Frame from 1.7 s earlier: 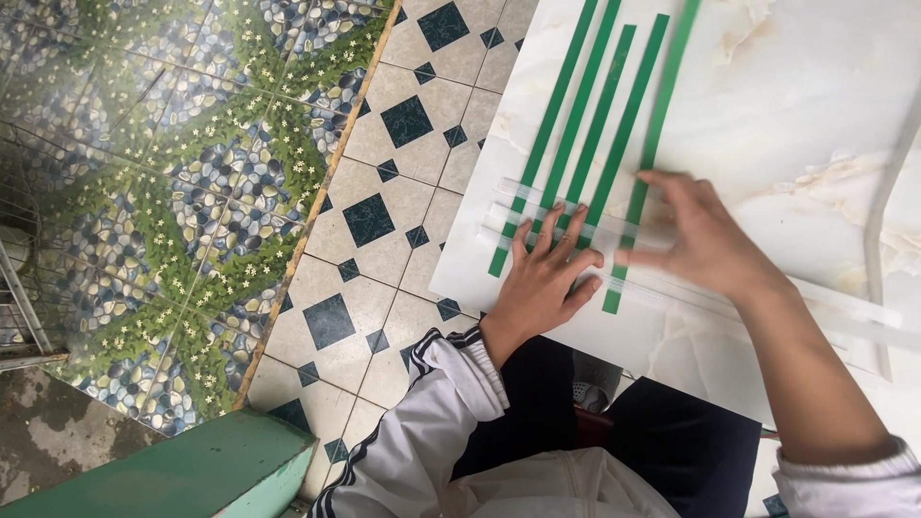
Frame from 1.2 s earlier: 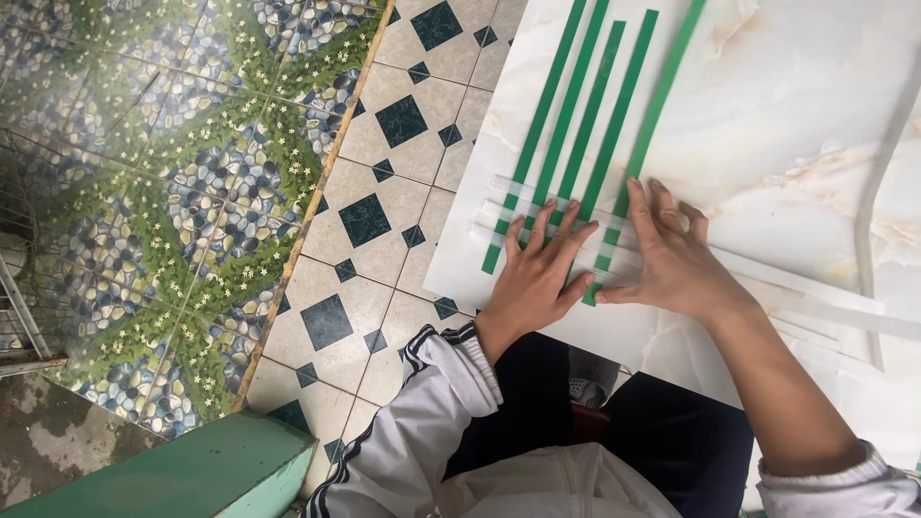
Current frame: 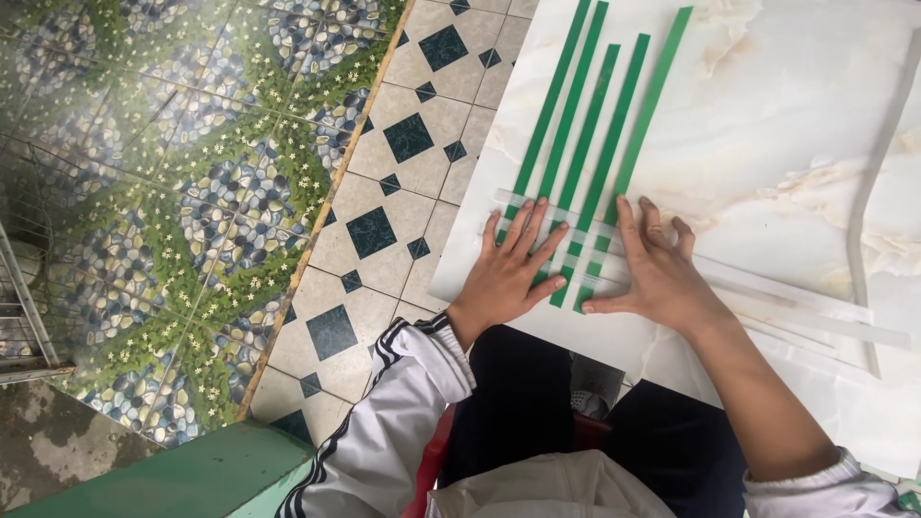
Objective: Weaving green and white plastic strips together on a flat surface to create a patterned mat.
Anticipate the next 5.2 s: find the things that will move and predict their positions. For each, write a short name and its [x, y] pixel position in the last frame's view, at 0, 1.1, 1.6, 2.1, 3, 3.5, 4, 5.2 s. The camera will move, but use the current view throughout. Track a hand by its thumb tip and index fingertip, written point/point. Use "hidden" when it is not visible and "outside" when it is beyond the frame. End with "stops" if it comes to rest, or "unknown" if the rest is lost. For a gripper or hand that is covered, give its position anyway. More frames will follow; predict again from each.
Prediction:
left hand: [567, 280]/[569, 226] [564, 283]/[572, 231] [559, 282]/[572, 233] [561, 281]/[573, 231] [563, 282]/[537, 208] [495, 249]/[470, 191] [547, 263]/[501, 191] [510, 263]/[564, 175]
right hand: [580, 314]/[620, 199] [578, 317]/[613, 201] [573, 321]/[612, 203] [573, 321]/[610, 204] [670, 358]/[662, 362] outside/[886, 508] [864, 443]/[832, 434] [612, 299]/[634, 200]

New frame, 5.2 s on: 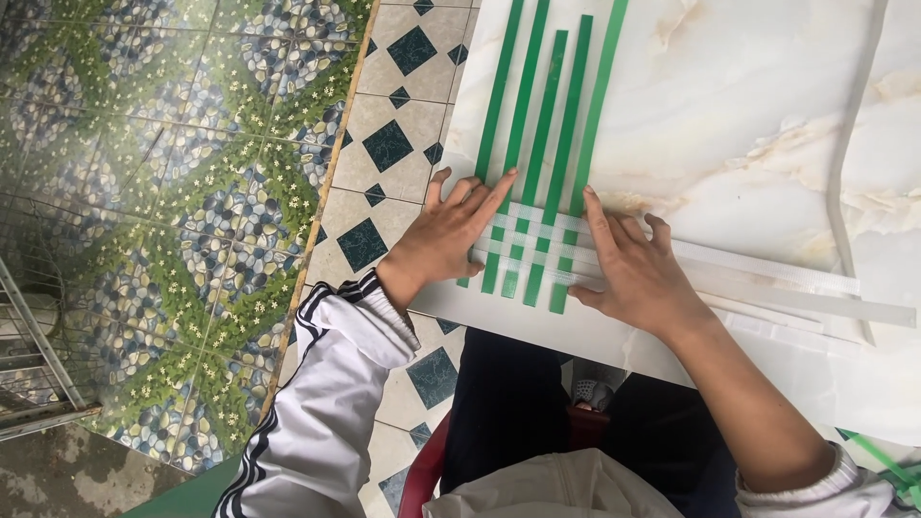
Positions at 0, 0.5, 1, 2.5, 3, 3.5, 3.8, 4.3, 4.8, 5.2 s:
translucent white plastic strip: [836, 170] [836, 170] [836, 170] [836, 170] [836, 170] [917, 132] [881, 119] [877, 93] outside [718, 188]
left hand: [473, 269]/[512, 174] [473, 269]/[512, 173] [475, 271]/[515, 176] [456, 278]/[483, 167] [443, 260]/[439, 184] [574, 411]/[582, 365] [582, 444]/[600, 410] [578, 436]/[597, 405] [574, 430]/[591, 401] [570, 431]/[585, 398]
right hand: [579, 294]/[587, 191] [577, 297]/[587, 190] [572, 296]/[586, 188] [573, 297]/[592, 191] [868, 398]/[860, 388] outside [909, 278]/[915, 275] [893, 242]/[909, 240] outside [781, 223]/[769, 218]

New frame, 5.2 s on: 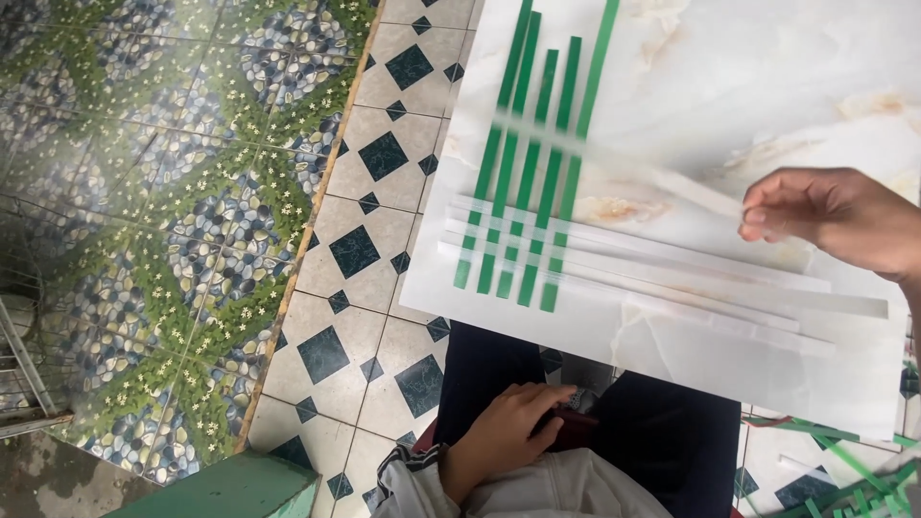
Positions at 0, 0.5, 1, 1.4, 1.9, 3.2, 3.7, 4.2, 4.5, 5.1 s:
translucent white plastic strip: [698, 191] [649, 218] [647, 214] [637, 213] [729, 180] [720, 219] [721, 219] [726, 214] [713, 224] [707, 233]
left hand: [560, 422]/[575, 391] [558, 416]/[574, 388] [563, 403]/[579, 379] [565, 405]/[582, 382] [568, 426]/[592, 404] [564, 254]/[537, 199] [564, 254]/[535, 207] [564, 253]/[535, 209] [567, 262]/[539, 209] [567, 262]/[539, 209]
right hand: [755, 223]/[745, 218] [775, 246]/[768, 249] [772, 223]/[761, 225] [609, 204]/[619, 192] [704, 178]/[701, 178] [669, 213]/[673, 222] [655, 206]/[639, 217] [634, 205]/[622, 202] [574, 207]/[580, 205] [597, 206]/[591, 204]

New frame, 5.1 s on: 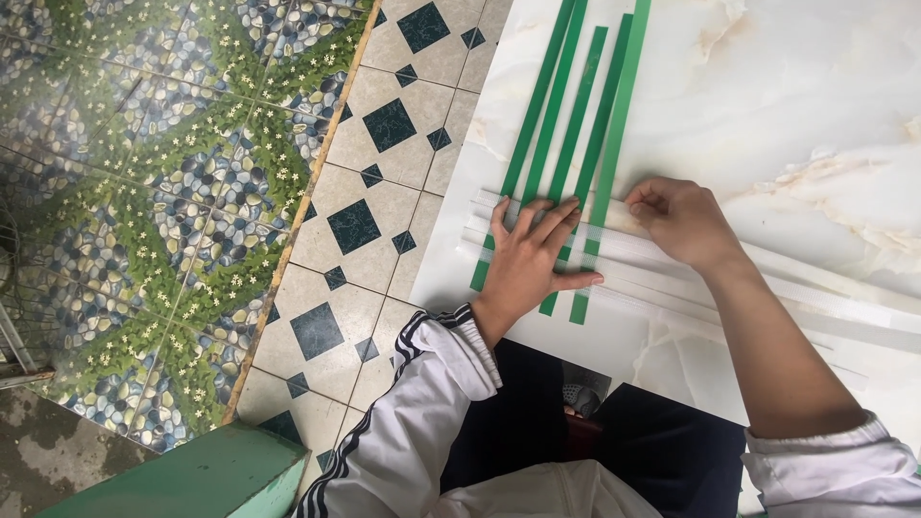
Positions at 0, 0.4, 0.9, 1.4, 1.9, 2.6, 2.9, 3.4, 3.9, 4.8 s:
light green plastic strip: [612, 148] [612, 148] [612, 148] [612, 148] [612, 148] [586, 150] [575, 151] [618, 156] [625, 155] [631, 150]
translucent white plastic strip: [755, 253] [749, 247] [731, 257] [730, 248] [728, 246] [726, 249] stops
left hand: [605, 276]/[579, 214] [605, 276]/[579, 216] [607, 276]/[554, 182] [603, 263]/[550, 175] [601, 262]/[551, 176] [602, 261]/[574, 204] [574, 237]/[576, 205] [572, 235]/[575, 204] [567, 235]/[572, 206] [570, 235]/[549, 174]
right hand: [640, 214]/[631, 210] [634, 206]/[625, 203] [615, 204]/[619, 198] [609, 205]/[613, 182] [621, 198]/[624, 164] [585, 183]/[599, 187] [585, 179]/[604, 183] [610, 182]/[630, 191] [613, 179]/[631, 195] [603, 208]/[601, 187]

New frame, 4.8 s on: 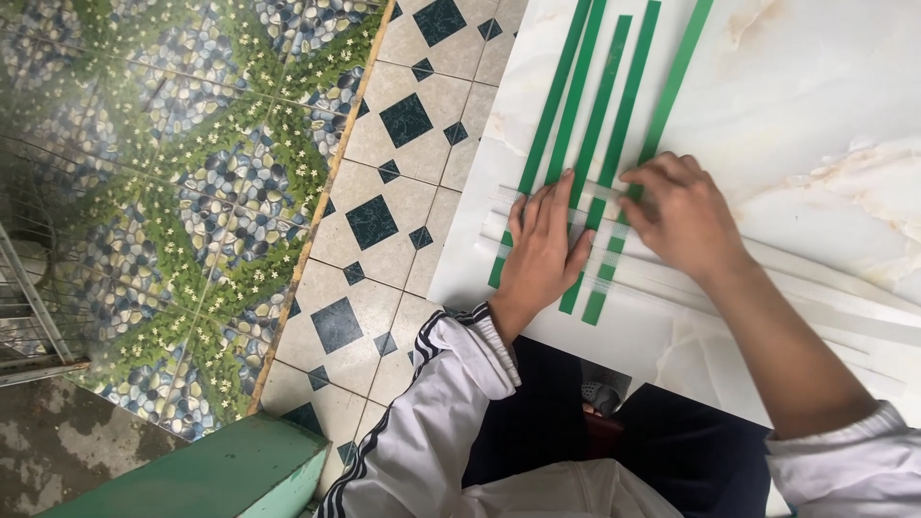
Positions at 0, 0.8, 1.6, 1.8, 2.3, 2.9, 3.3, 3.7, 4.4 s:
translucent white plastic strip: [755, 252] [742, 242] [743, 243] [747, 242] [750, 244] [753, 236] [751, 230] [751, 232] [751, 242]
dark green plastic strip: [561, 144] [561, 144] [561, 144] [561, 144] [561, 144] [575, 130] stops
left hand: [589, 233]/[568, 171] [562, 227]/[542, 156] [557, 216]/[555, 154] [558, 215]/[562, 162] [561, 217]/[571, 159] [557, 203]/[568, 174] [548, 171]/[562, 183] [547, 169]/[569, 164] [548, 177]/[555, 153]
right hand: [624, 204]/[622, 183] [677, 230]/[678, 208] [678, 217]/[671, 219] [684, 216]/[677, 218] [686, 212]/[680, 214] [688, 212]/[684, 216] [683, 213]/[679, 213] [679, 217]/[683, 216] [678, 222]/[682, 221]

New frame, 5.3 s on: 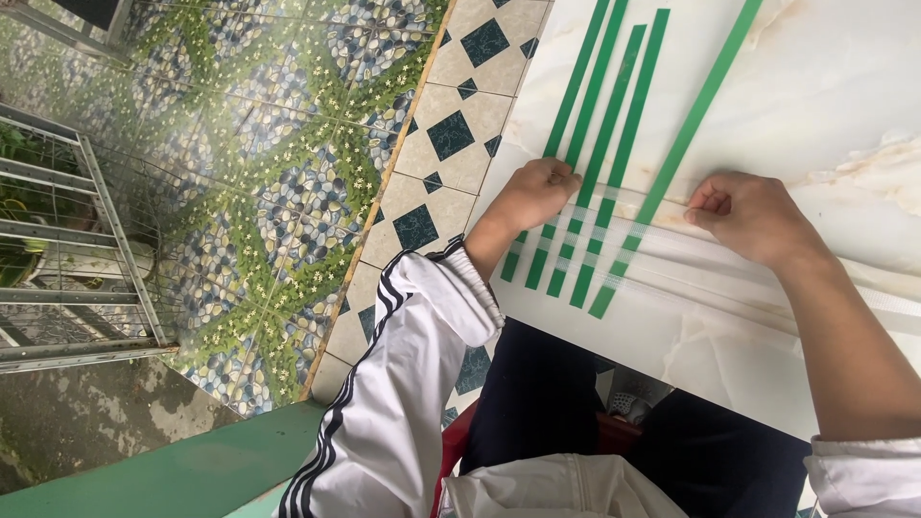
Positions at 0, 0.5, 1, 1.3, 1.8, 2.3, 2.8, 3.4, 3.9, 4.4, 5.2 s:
translucent white plastic strip: [763, 237] [764, 239] [753, 233] [738, 235] [721, 233] [713, 227] [714, 230] [712, 235] [719, 232] [722, 230] [722, 223]
dark green plastic strip: [558, 127] [556, 127] [553, 127] [545, 125] [534, 128] [555, 137] [561, 142] [558, 136] stops
left hand: [577, 175]/[569, 172] [555, 161]/[562, 167] [540, 167]/[554, 166] [546, 169]/[555, 163] [522, 238]/[503, 166] [512, 284]/[542, 163] [521, 298]/[546, 172] [578, 281]/[537, 188] [577, 279]/[530, 188] [575, 280]/[526, 186] [581, 284]/[564, 199]
right hand: [690, 215]/[692, 218] [684, 215]/[687, 215] [670, 214]/[673, 214] [660, 213]/[676, 215] [670, 227]/[690, 208] [631, 317]/[675, 210] [628, 295]/[669, 212] [654, 261]/[659, 221] [689, 231]/[689, 211] [690, 215]/[694, 221] [697, 213]/[699, 226]

